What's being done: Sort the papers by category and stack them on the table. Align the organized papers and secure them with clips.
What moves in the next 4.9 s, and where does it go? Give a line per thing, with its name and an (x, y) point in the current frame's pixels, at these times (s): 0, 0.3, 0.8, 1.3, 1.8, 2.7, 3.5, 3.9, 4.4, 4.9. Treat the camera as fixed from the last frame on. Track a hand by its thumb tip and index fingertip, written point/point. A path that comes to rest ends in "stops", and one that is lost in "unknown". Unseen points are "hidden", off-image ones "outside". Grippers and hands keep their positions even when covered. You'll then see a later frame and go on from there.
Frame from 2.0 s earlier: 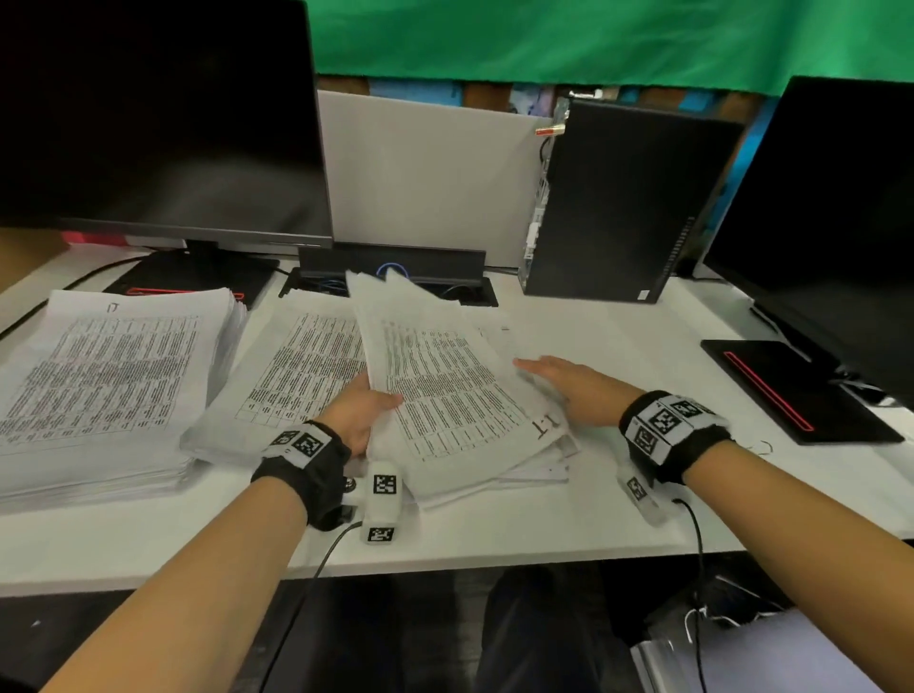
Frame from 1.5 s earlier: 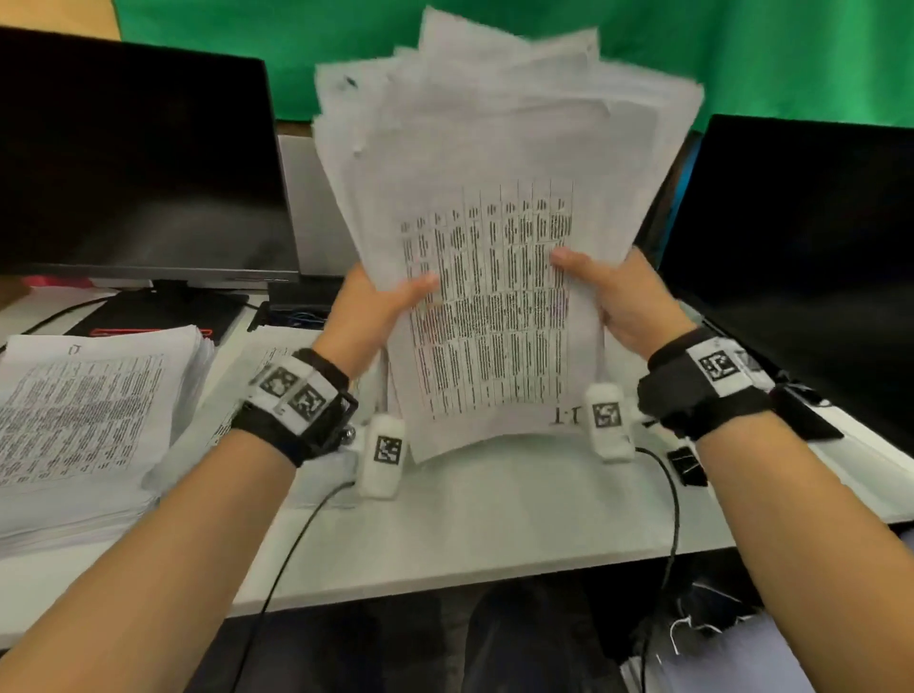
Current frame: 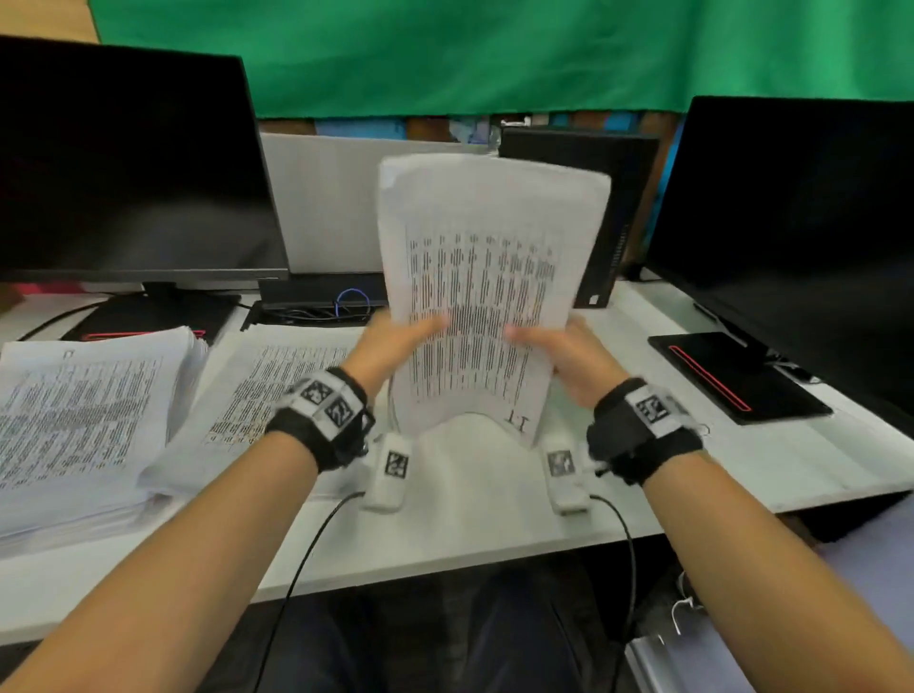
printed paper stack marked I.T: (478, 297) (476, 318) (480, 373) (476, 304) (456, 298) (309, 398) (309, 293) (378, 372) (404, 314) (331, 409)
thick stack of printed papers: (79, 424) (79, 424) (79, 424) (79, 424) (79, 424) (79, 424) (79, 424) (96, 423) (219, 429) (375, 520)
left hand: (457, 317)/(443, 309) (399, 357)/(394, 369) (430, 396)/(430, 393) (439, 303)/(419, 266) (417, 371)/(411, 355) (246, 402)/(221, 395) (278, 351)/(271, 332) (10, 410)/outside (124, 431)/(109, 450) (256, 437)/(260, 444)
right hand: (504, 331)/(506, 304) (523, 366)/(524, 365) (514, 412)/(510, 404) (513, 311)/(514, 275) (468, 384)/(466, 360) (349, 411)/(370, 400) (348, 358)/(354, 344) (403, 399)/(409, 402) (397, 357)/(411, 362) (356, 425)/(375, 425)

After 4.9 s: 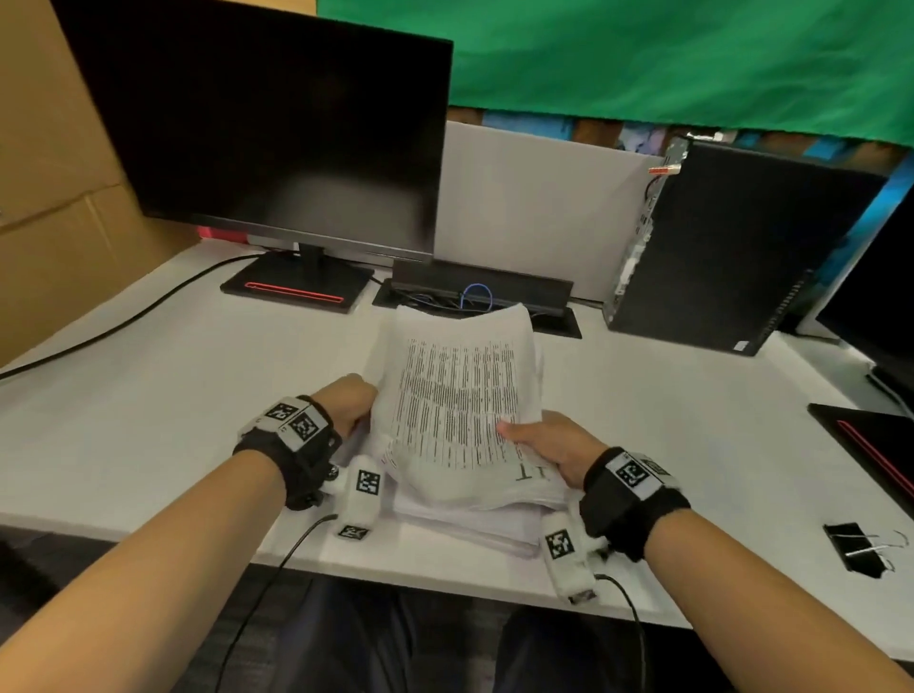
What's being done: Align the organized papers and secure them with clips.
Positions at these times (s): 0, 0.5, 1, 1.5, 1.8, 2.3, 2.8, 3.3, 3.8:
printed paper stack marked I.T: (460, 404) (466, 421) (521, 332) (566, 331) (562, 326) (586, 291) (547, 394) (544, 382) (543, 396)
left hand: (384, 413)/(383, 420) (392, 385)/(410, 406) (450, 359)/(452, 326) (524, 273)/(497, 235) (494, 240)/(497, 229) (461, 349)/(469, 326) (419, 350)/(430, 320) (416, 348)/(432, 306) (424, 348)/(431, 319)
right hand: (486, 428)/(496, 430) (505, 442)/(507, 436) (567, 372)/(555, 357) (641, 298)/(639, 269) (625, 285)/(634, 260) (697, 309)/(697, 286) (684, 423)/(670, 394) (667, 391)/(659, 365) (658, 396)/(654, 361)

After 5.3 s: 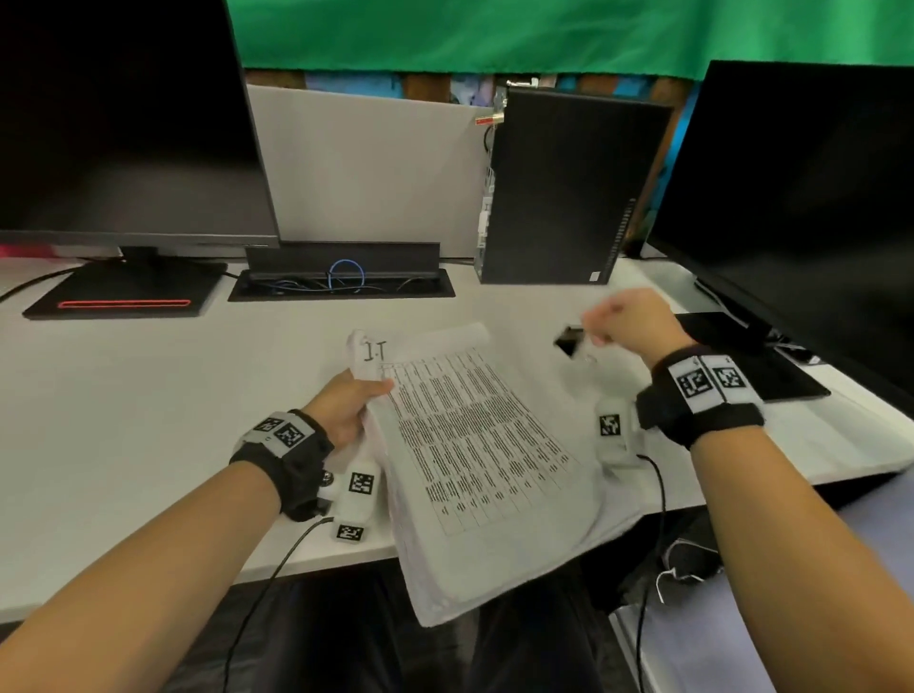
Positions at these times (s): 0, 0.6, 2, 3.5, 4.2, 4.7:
printed paper stack marked I.T: (478, 450) (449, 483) (460, 476) (444, 398) (463, 331) (456, 300)
black binder clip: (570, 340) (407, 342) (387, 364) (500, 192) outside outside
left hand: (390, 388)/(399, 372) (378, 361)/(373, 345) (396, 359)/(387, 376) (408, 271)/(427, 240) (418, 170)/(453, 128) (396, 102)/(427, 48)
right hand: (591, 327)/(588, 333) (432, 345)/(430, 338) (420, 321)/(421, 345) (559, 117)/(549, 175) outside/(551, 21) outside

